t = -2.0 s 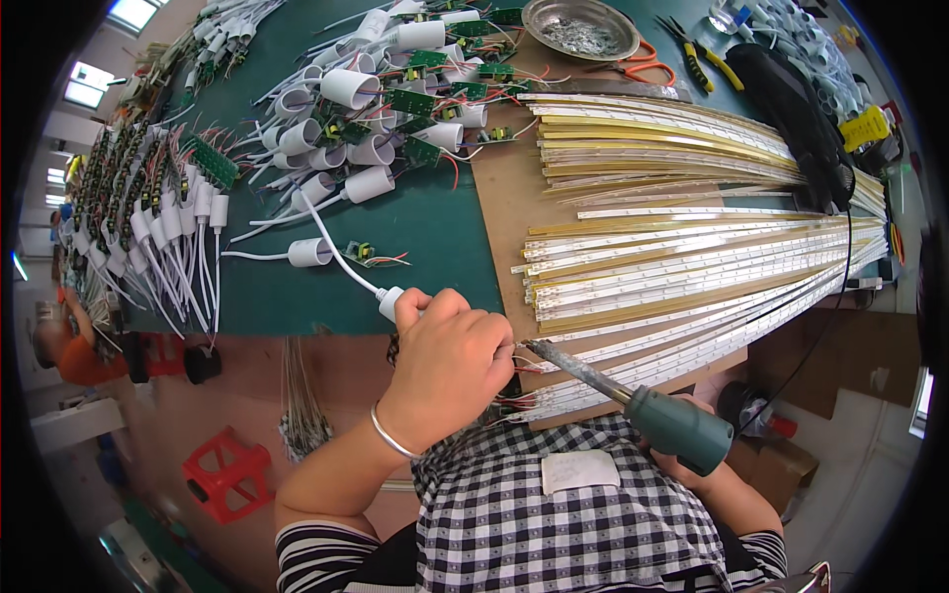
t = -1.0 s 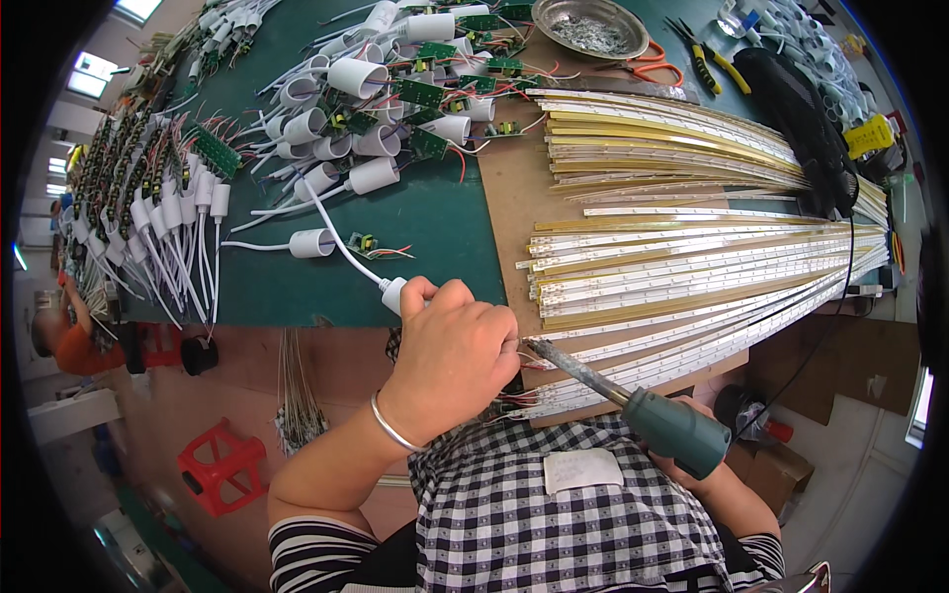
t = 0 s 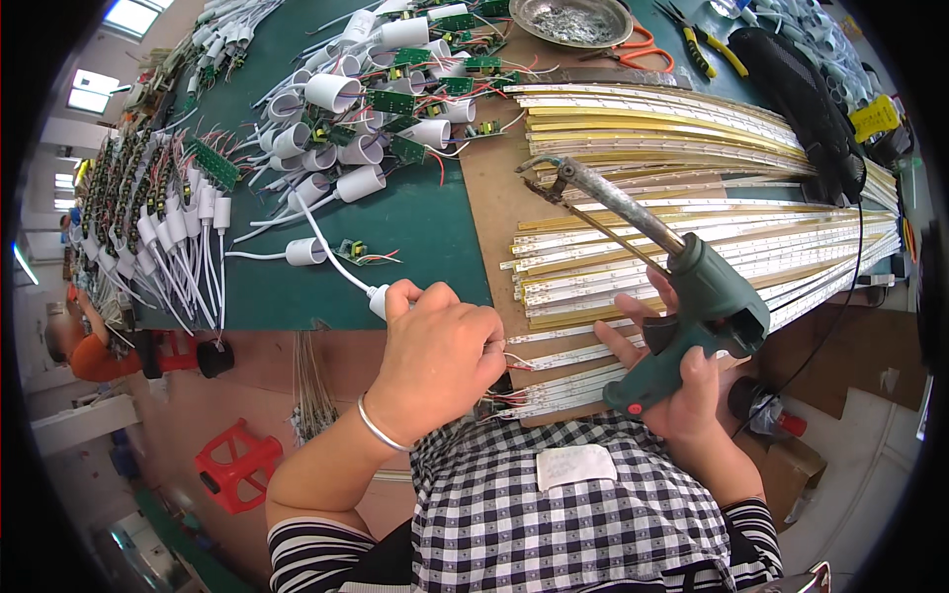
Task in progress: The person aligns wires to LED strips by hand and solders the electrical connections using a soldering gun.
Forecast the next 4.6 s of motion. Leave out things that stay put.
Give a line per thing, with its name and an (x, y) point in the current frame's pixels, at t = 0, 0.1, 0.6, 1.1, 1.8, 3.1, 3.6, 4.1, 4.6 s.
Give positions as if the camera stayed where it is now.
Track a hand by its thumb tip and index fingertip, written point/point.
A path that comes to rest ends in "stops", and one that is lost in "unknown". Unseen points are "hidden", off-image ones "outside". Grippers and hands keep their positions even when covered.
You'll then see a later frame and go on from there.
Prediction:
green soldering gun: (700, 282) (699, 283) (694, 287) (687, 284) (685, 282) (718, 332) (668, 418) (679, 416) (773, 300)
white cap with cable and driver board: (381, 301) (380, 301) (381, 306) (378, 325) (390, 320) (386, 329) (387, 330) (387, 330) hidden
long white LED strip: (601, 351) (601, 352) (599, 353) (598, 352) (603, 354) (635, 341) (635, 341) (635, 341) hidden
right hand: (700, 352)/(668, 266) (694, 355)/(667, 271) (682, 361)/(666, 275) (678, 355)/(663, 273) (673, 350)/(660, 271) (695, 403)/(656, 320) (650, 448)/(651, 410) (657, 452)/(654, 413) (766, 359)/(746, 284)

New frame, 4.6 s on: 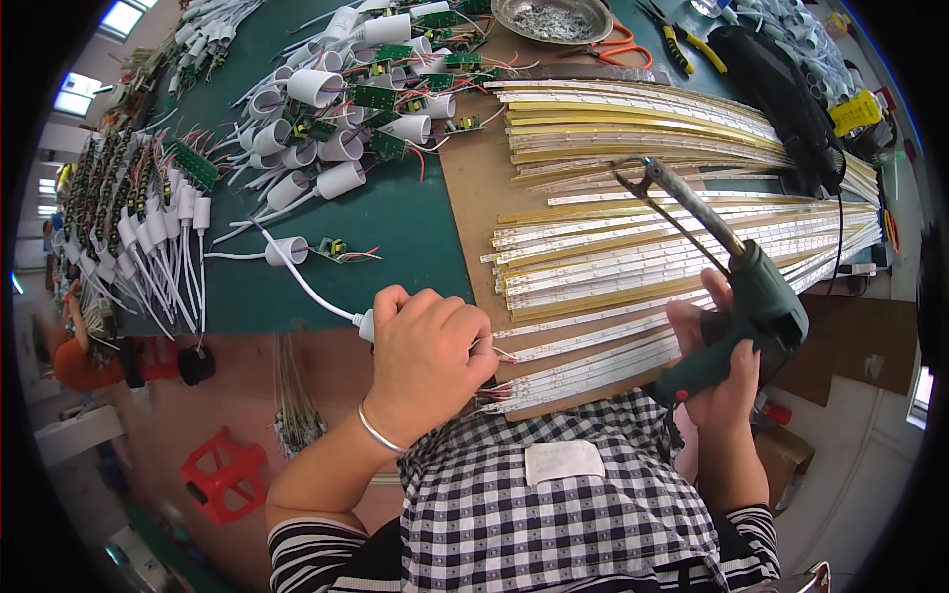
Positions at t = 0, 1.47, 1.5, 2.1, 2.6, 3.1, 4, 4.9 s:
green soldering gun: (753, 288) (761, 305) (767, 306) (777, 307) (733, 283) (731, 276) (765, 297) (765, 298)
white cap with cable and driver board: hidden (386, 365) (386, 365) (386, 365) (386, 365) (344, 419) hidden hidden
long white LED strip: hidden hidden hidden (652, 311) (617, 324) (609, 327) stops
right hand: (749, 345)/(725, 274) (755, 358)/(739, 280) (758, 360)/(742, 281) (767, 361)/(746, 281) (722, 339)/(701, 254) (723, 336)/(703, 252) (754, 354)/(741, 270) (753, 355)/(741, 272)

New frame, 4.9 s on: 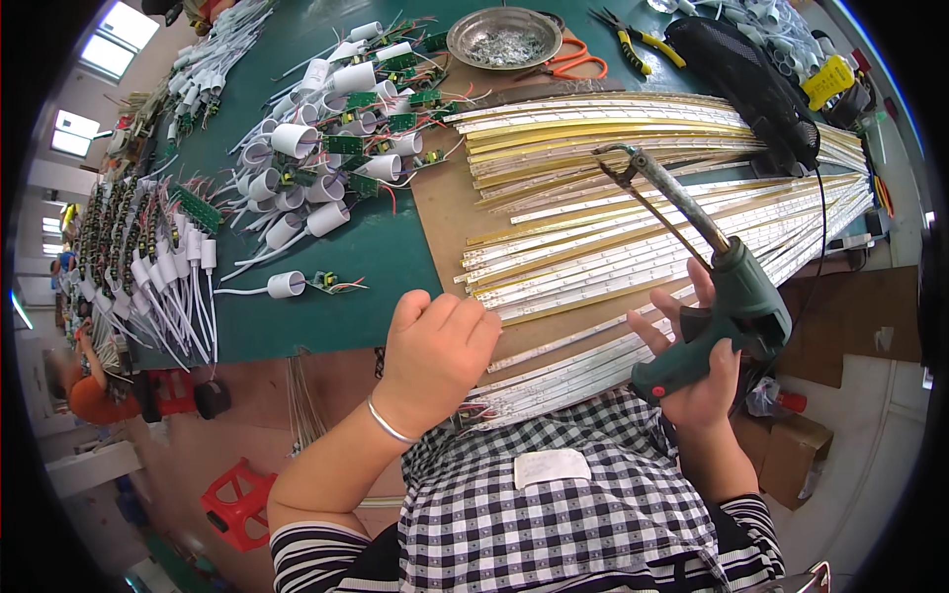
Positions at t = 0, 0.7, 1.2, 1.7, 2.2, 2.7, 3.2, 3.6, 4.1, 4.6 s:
green soldering gun: (740, 285) (711, 273) (708, 281) (685, 275) (704, 286) (702, 290) (690, 303) (690, 359) (676, 365) (660, 379)
white cap with cable and driver board: (286, 285) (286, 285) (286, 285) (286, 285) (275, 288) (274, 289) (342, 321) (367, 329) (363, 325) (360, 324)
left hand: (489, 333)/(488, 329) (480, 344)/(467, 337) (500, 388)/(500, 377) (501, 387)/(490, 379) (356, 299)/(354, 276) (348, 291)/(350, 275) (434, 333)/(432, 328) (471, 353)/(476, 346) (465, 351)/(475, 346) (463, 348)/(476, 347)
right hand: (731, 343)/(715, 262) (705, 333)/(681, 252) (702, 341)/(674, 260) (678, 336)/(655, 258) (704, 343)/(671, 271) (701, 350)/(670, 273) (686, 362)/(662, 279) (683, 409)/(647, 353) (670, 417)/(640, 357) (655, 423)/(636, 373)

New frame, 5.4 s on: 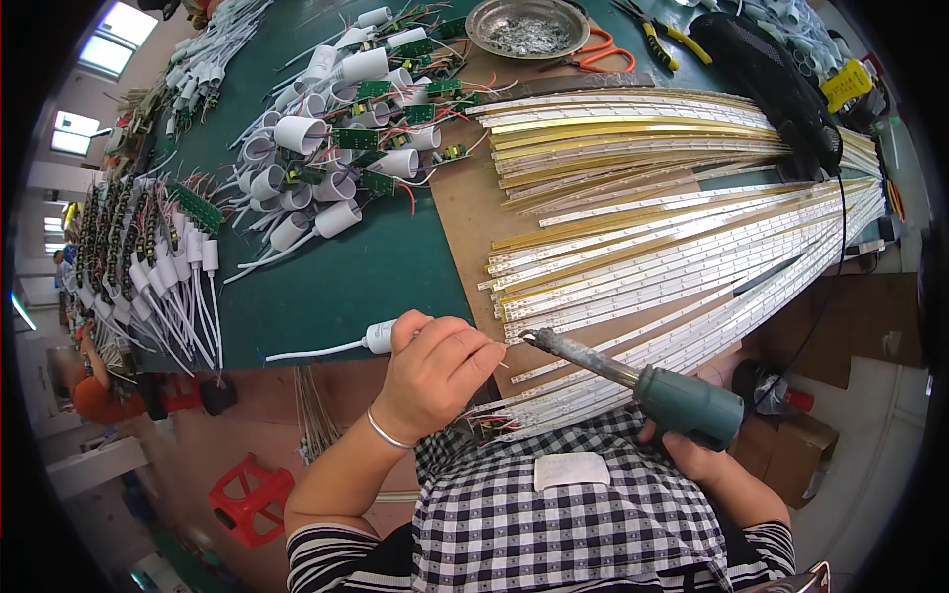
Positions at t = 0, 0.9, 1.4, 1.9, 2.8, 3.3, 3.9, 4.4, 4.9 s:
green soldering gun: (667, 397) (665, 402) (667, 402) (670, 406) (656, 409) (652, 410) (680, 408) (673, 409) (673, 408)

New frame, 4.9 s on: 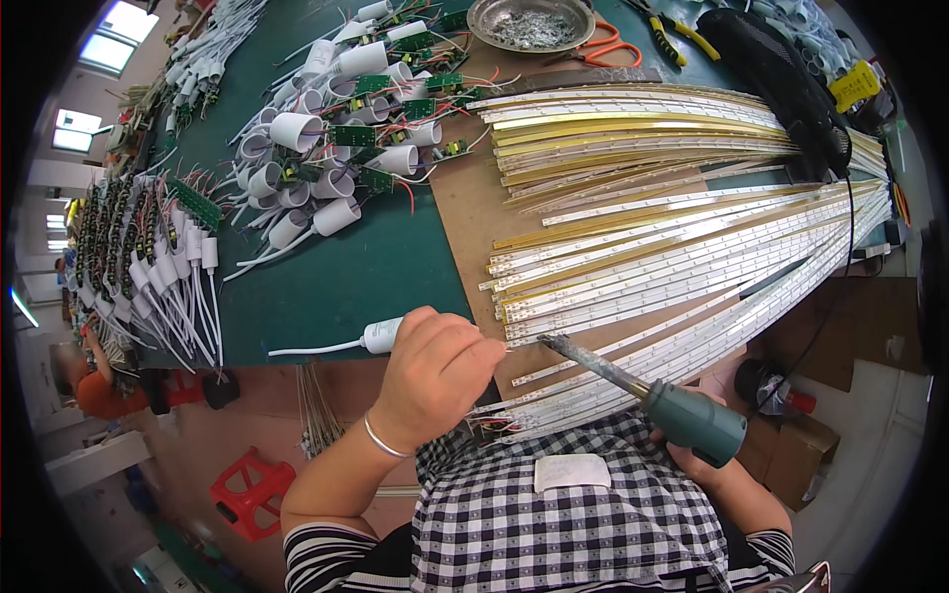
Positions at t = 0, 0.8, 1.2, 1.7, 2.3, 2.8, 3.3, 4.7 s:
green soldering gun: (675, 411) (659, 411) (657, 412) (683, 403) (710, 387) (726, 378) stops
white cap with cable and driver board: (381, 337) (382, 335) (382, 335) (381, 334) (378, 335) (369, 344) (461, 387) (461, 387)
white cap with cable and driver board: (335, 216) (335, 216) (335, 216) (335, 216) (335, 216) (335, 216) (338, 214) (318, 306)
long white LED strip: (630, 313) (630, 313) (630, 313) (630, 313) (630, 313) (606, 327) (591, 370) (591, 370)
left hand: (492, 361)/(499, 349) (498, 355)/(501, 348) (495, 356)/(501, 348) (494, 357)/(500, 349) (495, 351)/(498, 347) (439, 366)/(452, 344) (355, 242)/(337, 209) (415, 307)/(409, 303)
right hand: (660, 439)/(651, 413) (642, 439)/(634, 417) (646, 441)/(641, 413) (664, 435)/(658, 398) (686, 427)/(675, 387) (701, 427)/(684, 370) stops

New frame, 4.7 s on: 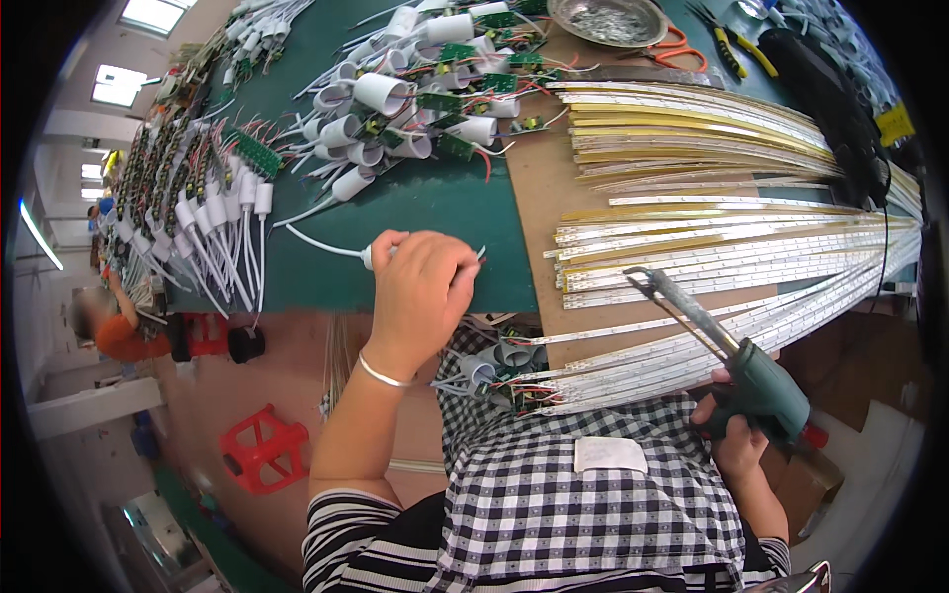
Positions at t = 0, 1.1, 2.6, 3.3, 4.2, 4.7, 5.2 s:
green soldering gun: (758, 381) (707, 313) (694, 314) (696, 315) (714, 285) (688, 288) (689, 295)
white cap with cable and driver board: (377, 256) (447, 325) (465, 342) (457, 335) (435, 329) (443, 331) (444, 330)
long white LED strip: (645, 326) (642, 325) (642, 322) (642, 322) (635, 314) (621, 316) (618, 315)
left hand: (470, 272)/(466, 266) (540, 369)/(552, 360) (538, 368)/(558, 355) (533, 371)/(549, 360) (526, 353)/(542, 343) stops
right hand: (735, 418)/(720, 367) (706, 374)/(682, 296) (686, 380)/(675, 299) (687, 378)/(674, 302) (707, 361)/(688, 265) (680, 358)/(662, 273) (673, 368)/(663, 277)

